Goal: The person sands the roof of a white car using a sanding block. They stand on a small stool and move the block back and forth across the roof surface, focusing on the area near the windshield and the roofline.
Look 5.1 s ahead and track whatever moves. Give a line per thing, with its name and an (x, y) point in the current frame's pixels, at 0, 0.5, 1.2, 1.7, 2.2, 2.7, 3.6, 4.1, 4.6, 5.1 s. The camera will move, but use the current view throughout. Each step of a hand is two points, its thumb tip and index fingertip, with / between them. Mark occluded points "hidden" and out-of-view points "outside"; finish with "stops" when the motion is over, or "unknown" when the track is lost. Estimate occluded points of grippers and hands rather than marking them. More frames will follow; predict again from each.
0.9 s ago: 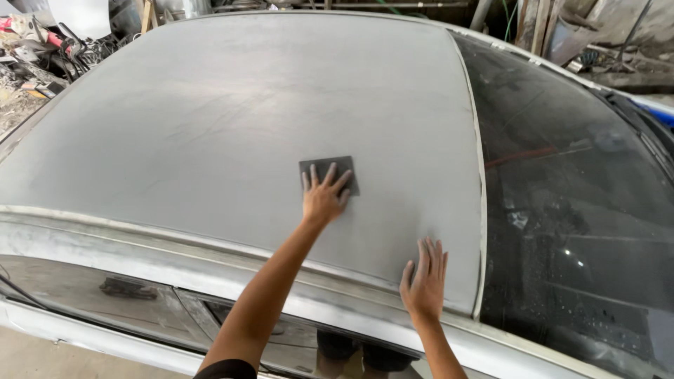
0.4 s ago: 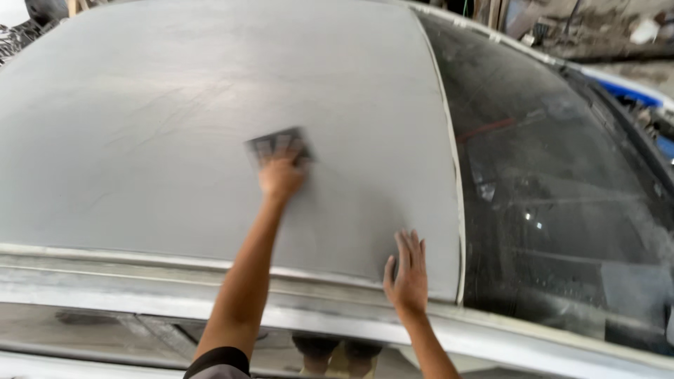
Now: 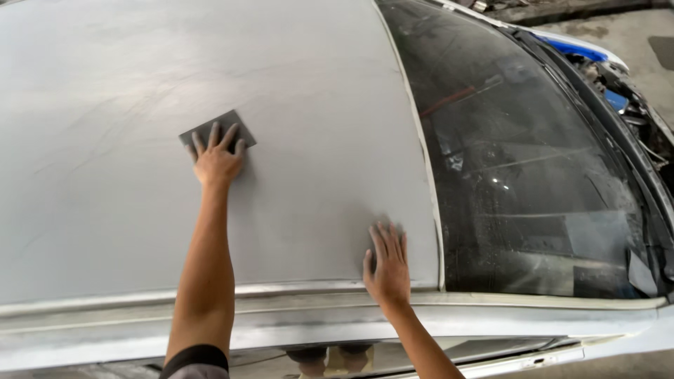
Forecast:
dark gray square sanding pad: (217, 141) (221, 120) (362, 152) (366, 147) (374, 158) (338, 199) (239, 232) (238, 238) (358, 252) (349, 225)
left hand: (257, 139)/(250, 122) (262, 121)/(248, 100) (367, 171)/(377, 153) (371, 166)/(379, 145) (379, 175)/(386, 157) (341, 216)/(351, 194) (267, 243)/(257, 217) (268, 252)/(259, 226) (363, 276)/(369, 250) (347, 246)/(354, 221)
right hand: (369, 251)/(374, 227) (369, 254)/(373, 227) (371, 257)/(375, 231) (373, 258)/(376, 231) (374, 257)/(376, 229) (374, 245)/(380, 221) (415, 257)/(414, 233) (414, 259)/(411, 237) (416, 254)/(412, 232) (419, 253)/(415, 234)

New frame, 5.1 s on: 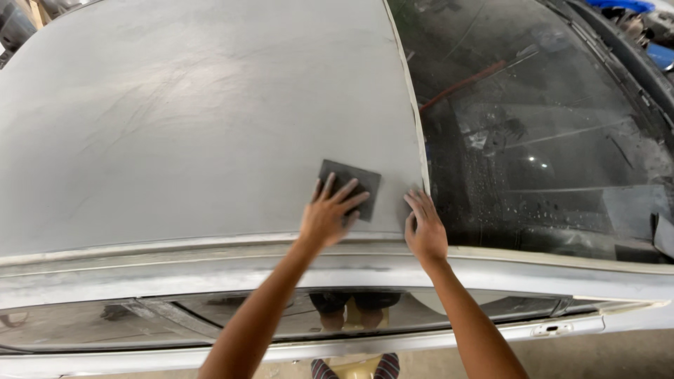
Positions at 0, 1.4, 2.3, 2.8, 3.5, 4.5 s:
dark gray square sanding pad: (348, 189) (343, 176) (278, 194) (280, 204) (289, 231) (326, 220)
left hand: (346, 209)/(352, 186) (358, 194)/(357, 172) (251, 208)/(242, 183) (246, 214)/(243, 192) (245, 214)/(243, 196) (259, 221)/(265, 212)
right hand: (412, 213)/(408, 194) (418, 214)/(414, 197) (270, 246)/(263, 192) (274, 216)/(242, 203) (309, 239)/(282, 218) (332, 249)/(324, 215)

